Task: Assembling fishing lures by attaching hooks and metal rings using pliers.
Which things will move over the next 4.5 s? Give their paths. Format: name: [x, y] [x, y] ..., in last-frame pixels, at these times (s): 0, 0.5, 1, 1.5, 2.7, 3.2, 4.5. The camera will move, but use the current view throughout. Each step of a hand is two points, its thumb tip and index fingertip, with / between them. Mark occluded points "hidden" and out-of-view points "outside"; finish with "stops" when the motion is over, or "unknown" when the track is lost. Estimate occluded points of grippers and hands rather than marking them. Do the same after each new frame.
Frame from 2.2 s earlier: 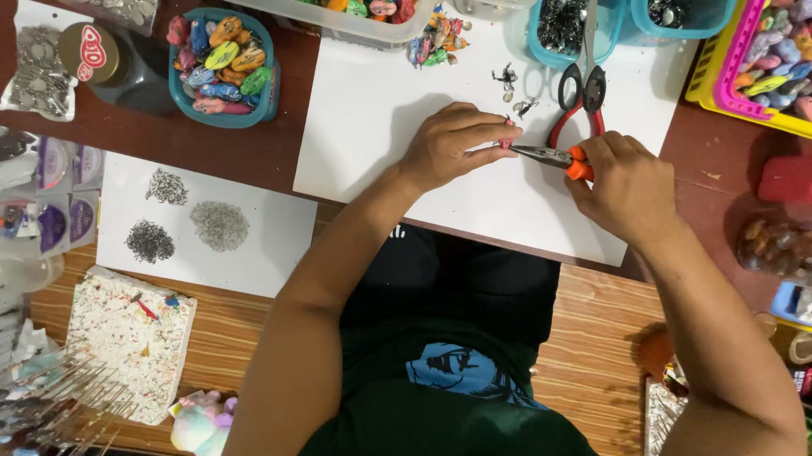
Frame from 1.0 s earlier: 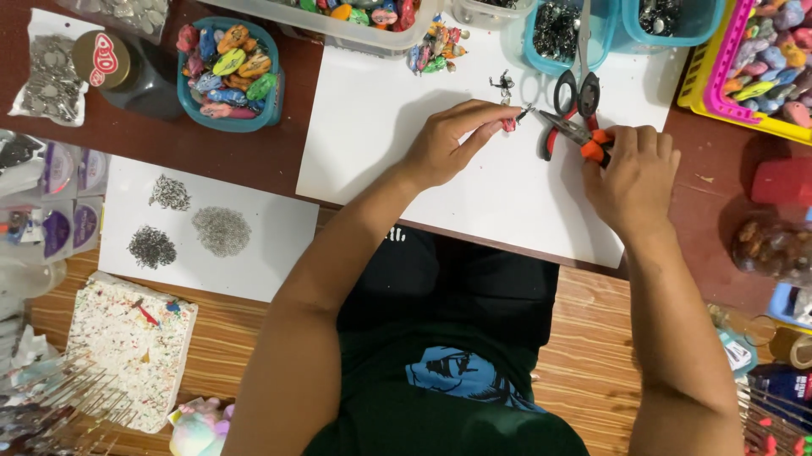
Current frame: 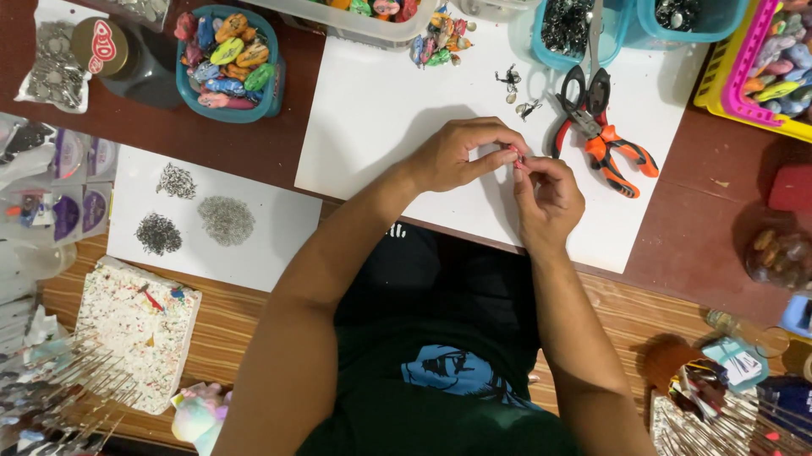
pink-red frog lure: [518, 156] [518, 160] [521, 155] [518, 148] [429, 48] [473, 35] [473, 35]
left hand: [514, 157]/[523, 152] [513, 161]/[524, 153] [511, 152]/[524, 140] [509, 151]/[518, 142] [436, 66]/[430, 58] [521, 221]/[524, 202] [637, 314]/[649, 301]
right hand: [518, 172]/[532, 160] [514, 172]/[532, 162] [514, 171]/[536, 166] [503, 170]/[521, 152] [508, 168]/[527, 150] [569, 204]/[584, 192] [661, 293]/[664, 290]

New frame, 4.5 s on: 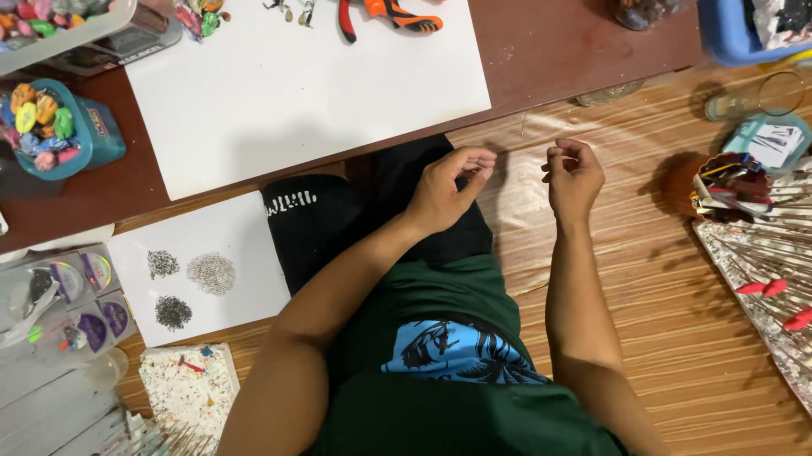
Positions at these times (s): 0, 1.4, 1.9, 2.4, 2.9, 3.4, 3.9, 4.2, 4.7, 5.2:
metal swivel with spinner blade: [307, 14] [307, 14] [307, 14] [307, 14] [321, 30] [335, 47] [349, 63] [349, 67] [351, 61] [347, 56]
left hand: [488, 173]/[491, 155] [524, 150]/[526, 135] [509, 152]/[514, 141] [369, 142]/[371, 127] [311, 50]/[301, 37] [332, 59]/[326, 52] [325, 69]/[317, 64] [326, 76]/[310, 66] [324, 63]/[325, 48] [318, 55]/[312, 42]
right hand: [553, 146]/[557, 142] [533, 125]/[536, 123] [555, 165]/[558, 158] [451, 122]/[444, 114] [341, 36]/[338, 34] [336, 44]/[326, 32] [331, 52]/[328, 47] [332, 60]/[337, 59] [336, 54]/[341, 52] [333, 56]/[336, 52]

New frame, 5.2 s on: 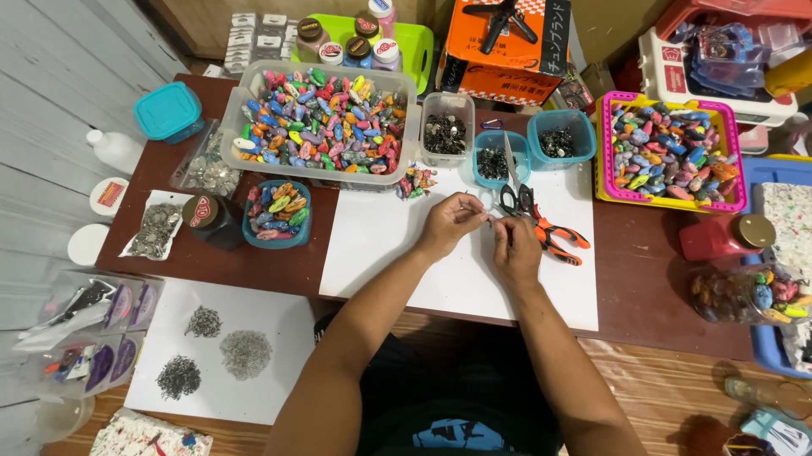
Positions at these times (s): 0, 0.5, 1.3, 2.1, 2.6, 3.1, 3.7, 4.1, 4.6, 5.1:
metal swivel with spinner blade: [488, 222] [478, 216] [475, 186] [476, 192] [474, 194] [466, 186] [473, 197] stops
left hand: [481, 217]/[480, 207] [473, 210]/[477, 200] [473, 175]/[481, 162] [477, 173]/[481, 160] [475, 174]/[481, 161] [481, 178]/[482, 156] [475, 187]/[481, 180] [473, 187]/[478, 181] [469, 180]/[468, 172] [473, 177]/[473, 170]
right hand: [499, 224]/[503, 224] [492, 219]/[493, 210] [495, 174]/[497, 160] [492, 183]/[492, 167] [492, 184]/[492, 169] [493, 183]/[494, 166] [484, 191]/[487, 165] [478, 191]/[482, 155] [483, 180]/[485, 168] [486, 184]/[484, 169]

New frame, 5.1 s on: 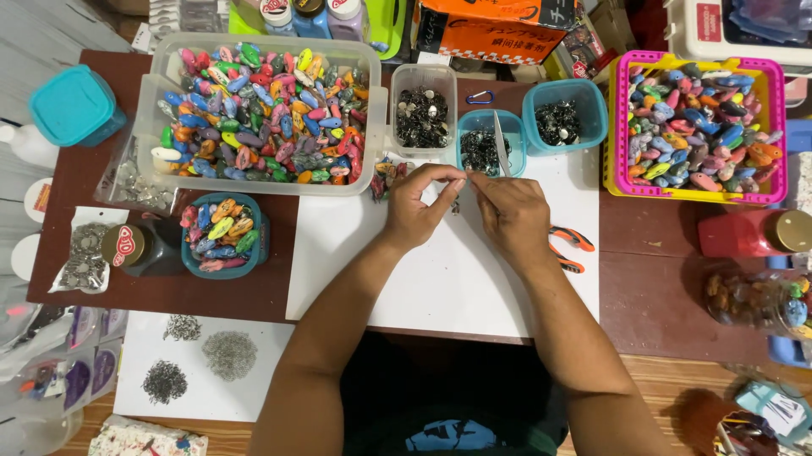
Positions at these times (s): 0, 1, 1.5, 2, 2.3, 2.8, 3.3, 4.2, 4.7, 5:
blue frog lure: hidden hidden hidden hidden hidden hidden hidden [614, 114] [510, 167] [478, 179]
pink patterned frog lure: hidden hidden hidden hidden hidden hidden hidden [625, 105] [519, 157] [482, 172]
left hand: [459, 182]/[460, 173] [453, 181]/[457, 179] [453, 183]/[465, 187] [460, 185]/[467, 177] [458, 184]/[465, 183] [445, 178]/[449, 180] [449, 179]/[453, 183] [455, 177]/[458, 180] [466, 197]/[465, 183] [465, 190]/[469, 178]
right hand: [476, 189]/[472, 172] [471, 191]/[477, 184] [467, 194]/[473, 185] [473, 188]/[474, 171] [477, 184]/[477, 169] [578, 147]/[583, 138] [644, 64]/[649, 59] [641, 113]/[631, 109] [530, 167]/[523, 157] [499, 183]/[494, 173]

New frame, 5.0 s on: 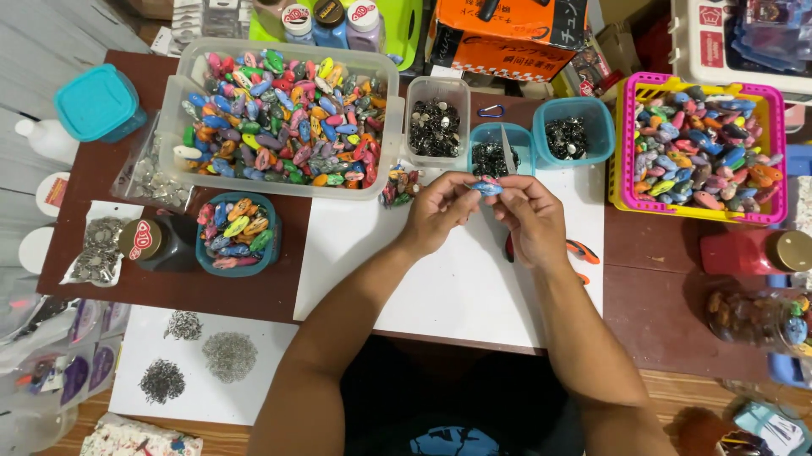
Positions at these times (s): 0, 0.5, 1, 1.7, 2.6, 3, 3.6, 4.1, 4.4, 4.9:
blue frog lure: [487, 187] [481, 196] [484, 203] [483, 197] hidden hidden hidden hidden hidden hidden
left hand: [474, 197]/[478, 186] [465, 193]/[474, 195] [468, 201]/[472, 202] [474, 203]/[476, 196] [441, 188]/[449, 182] stops
right hand: [507, 193]/[502, 182] [500, 197]/[494, 189] [516, 190]/[507, 178] [499, 202]/[505, 184] [690, 176]/[717, 156] [638, 172]/[650, 169] [648, 179]/[644, 167] [635, 170]/[642, 175] [637, 174]/[644, 173] [661, 158]/[670, 154]

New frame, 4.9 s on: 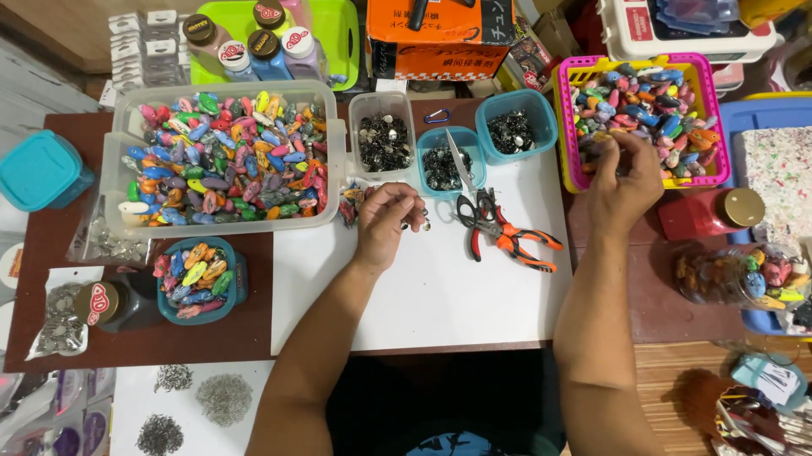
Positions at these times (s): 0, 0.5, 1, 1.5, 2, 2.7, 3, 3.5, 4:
neon yellow frog lure: hidden hidden hidden hidden hidden [581, 129] [604, 125] hidden hidden
left hand: [406, 201]/[412, 195] [404, 199]/[410, 195] [405, 199]/[411, 195] [404, 200]/[411, 196] [406, 200]/[412, 196] [407, 199]/[413, 195] [406, 199]/[412, 194] [408, 200]/[414, 196] [429, 217]/[432, 217]
right hand: [608, 140]/[615, 134] [616, 141]/[619, 130] [604, 144]/[615, 130] [588, 162]/[587, 151] [609, 146]/[612, 138] [593, 148]/[614, 132] [605, 143]/[615, 138] [613, 160]/[603, 146] [602, 149]/[613, 135]

